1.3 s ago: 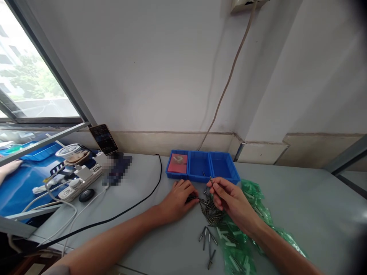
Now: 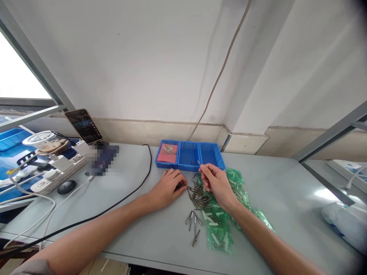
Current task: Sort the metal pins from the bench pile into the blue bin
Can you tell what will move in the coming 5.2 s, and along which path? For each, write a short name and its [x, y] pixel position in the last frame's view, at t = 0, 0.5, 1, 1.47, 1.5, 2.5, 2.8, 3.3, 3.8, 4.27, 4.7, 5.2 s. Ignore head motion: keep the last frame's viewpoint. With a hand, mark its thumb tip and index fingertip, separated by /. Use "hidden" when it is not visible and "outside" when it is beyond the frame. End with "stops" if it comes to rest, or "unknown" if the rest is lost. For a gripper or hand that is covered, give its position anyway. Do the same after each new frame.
metal pin: hidden [192, 178] [193, 178] [196, 175] [196, 175] [198, 175] [198, 174] stops
right hand: [200, 164]/[201, 173] [197, 180]/[191, 178] [195, 179]/[194, 182] [199, 175]/[194, 175] [199, 175]/[195, 175] [203, 177]/[195, 174] [203, 176]/[195, 174] [205, 177]/[195, 173] [205, 177]/[195, 173] [203, 176]/[195, 173] stops

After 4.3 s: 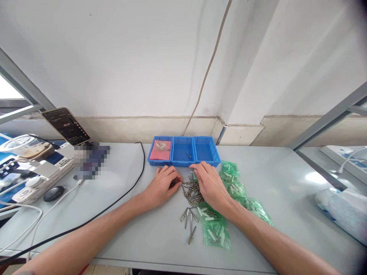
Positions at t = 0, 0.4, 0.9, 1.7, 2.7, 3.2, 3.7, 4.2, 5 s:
metal pin: [192, 169] [192, 169] [193, 168] [198, 166] [196, 164] [197, 164] stops
metal pin: hidden hidden [185, 184] [187, 185] [186, 186] [185, 184] [182, 181] [181, 180] [180, 177]
right hand: [198, 172]/[190, 169] [197, 171]/[189, 169] [198, 169]/[191, 168] [202, 165]/[196, 167] [201, 168]/[194, 164] [201, 166]/[196, 169] [202, 165]/[199, 166] stops

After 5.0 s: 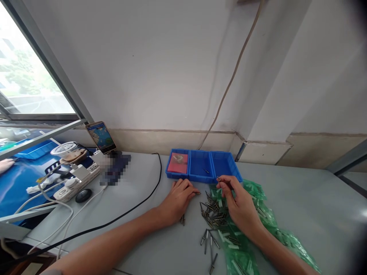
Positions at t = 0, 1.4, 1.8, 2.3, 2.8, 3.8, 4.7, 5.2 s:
right hand: [222, 182]/[218, 181] [221, 182]/[218, 182] [219, 185]/[218, 186] [218, 183]/[215, 190] [216, 184]/[217, 187] [219, 183]/[215, 184] [218, 188]/[218, 191] [217, 187]/[217, 192]

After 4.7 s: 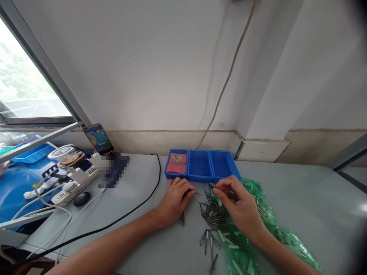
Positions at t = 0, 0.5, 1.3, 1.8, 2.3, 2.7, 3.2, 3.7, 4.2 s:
metal pin: [213, 185] [214, 185] [218, 180] [212, 186] [216, 178] [203, 169] stops
metal pin: [197, 193] [197, 193] [197, 193] [197, 193] [198, 194] [199, 196] [198, 194] [201, 197] [217, 186]
right hand: [217, 188]/[217, 191] [216, 187]/[217, 192] [218, 181]/[215, 187] [213, 187]/[216, 192] [216, 178]/[219, 191] [215, 178]/[214, 185] [207, 190]/[206, 191] [205, 197]/[202, 201] [214, 186]/[213, 191]

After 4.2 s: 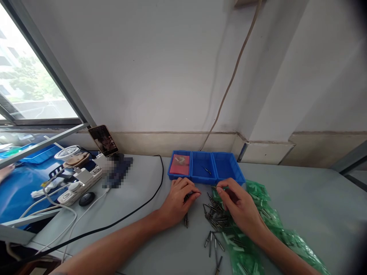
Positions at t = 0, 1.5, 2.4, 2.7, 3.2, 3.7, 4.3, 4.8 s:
metal pin: [220, 187] [223, 180] [221, 183] [218, 183] [216, 188] [215, 187] [216, 189] [215, 185]
right hand: [218, 188]/[217, 193] [223, 181]/[219, 177] [222, 182]/[219, 187] [221, 183]/[218, 190] [217, 189]/[217, 191] [220, 187]/[216, 191] stops

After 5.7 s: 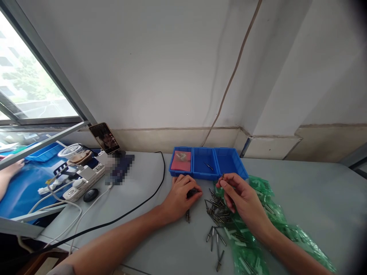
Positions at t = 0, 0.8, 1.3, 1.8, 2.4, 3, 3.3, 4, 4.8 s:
metal pin: [221, 179] [216, 181] [217, 177] [214, 187] [220, 177] [216, 181] [219, 177] [211, 169] [211, 169]
metal pin: hidden hidden hidden hidden hidden hidden hidden [207, 189] [205, 198]
left hand: [201, 193]/[201, 192] [200, 193]/[200, 193] [201, 192]/[200, 192] [201, 192]/[200, 192] [201, 192]/[200, 192] [201, 192]/[201, 192] [201, 192]/[203, 192] [201, 192]/[208, 189] [206, 200]/[203, 202]
right hand: [222, 180]/[221, 182] [219, 183]/[215, 186] [220, 182]/[217, 184] [215, 187]/[218, 189] [222, 180]/[219, 180] [217, 183]/[220, 186] [222, 178]/[226, 191] [221, 176]/[220, 183] [207, 197]/[209, 205]

